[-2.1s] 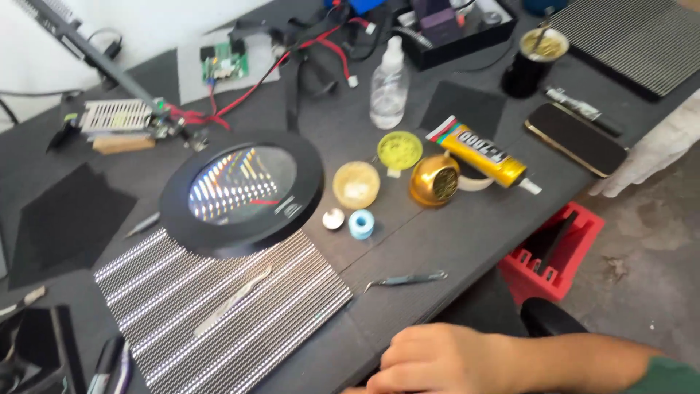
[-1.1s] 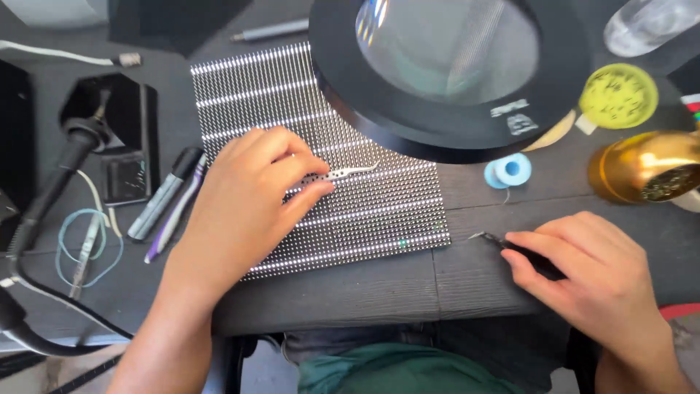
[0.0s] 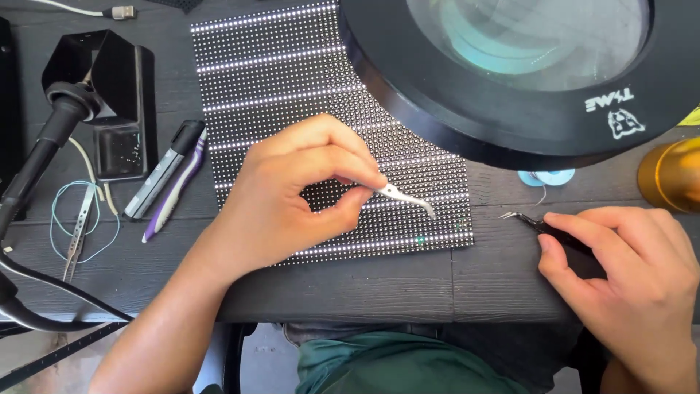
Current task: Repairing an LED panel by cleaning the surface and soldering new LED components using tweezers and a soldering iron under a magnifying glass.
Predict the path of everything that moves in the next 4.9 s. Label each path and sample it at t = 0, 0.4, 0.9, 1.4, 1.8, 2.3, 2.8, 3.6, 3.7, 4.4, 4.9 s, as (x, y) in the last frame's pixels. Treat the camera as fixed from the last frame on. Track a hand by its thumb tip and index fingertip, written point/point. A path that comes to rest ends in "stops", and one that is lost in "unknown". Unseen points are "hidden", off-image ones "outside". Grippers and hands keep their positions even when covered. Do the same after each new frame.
silver curved tweezers: (377, 187) (370, 156) (368, 146) (360, 145) stops
blue solder wire spool: (546, 175) (546, 175) (552, 174) (605, 210) (548, 296) (545, 325) (486, 327) (440, 304) (440, 300) (440, 280) (440, 277)
black soldering iron: (50, 140) (50, 140) (50, 140) (50, 140) (51, 150) (37, 251) (322, 148) (284, 174) (292, 180) (290, 181) (293, 185)
left hand: (369, 188)/(383, 185) (368, 157)/(372, 162) (358, 159)/(364, 161) (187, 213)/(177, 183) outside outside (335, 144)/(357, 135) (325, 155)/(300, 108) (324, 159)/(315, 121) (312, 151)/(311, 128) (316, 154)/(316, 130)
right hand: (550, 223)/(552, 220) (566, 221)/(563, 216) (594, 210)/(575, 179) (600, 236)/(624, 237) (519, 304)/(560, 283) (505, 343)/(539, 322) (472, 322)/(480, 311) (427, 287)/(428, 279) (424, 285)/(428, 276) (427, 281)/(427, 270) (431, 279)/(428, 267)

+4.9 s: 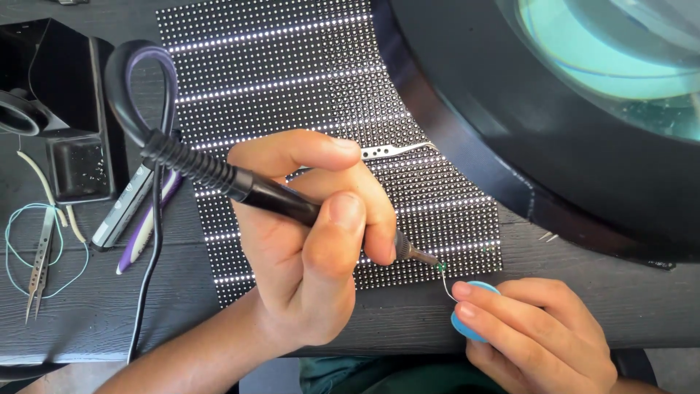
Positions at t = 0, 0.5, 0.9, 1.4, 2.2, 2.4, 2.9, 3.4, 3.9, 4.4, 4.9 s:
left hand: (342, 196)/(340, 161) (349, 200)/(342, 161) (352, 203)/(345, 161) stops

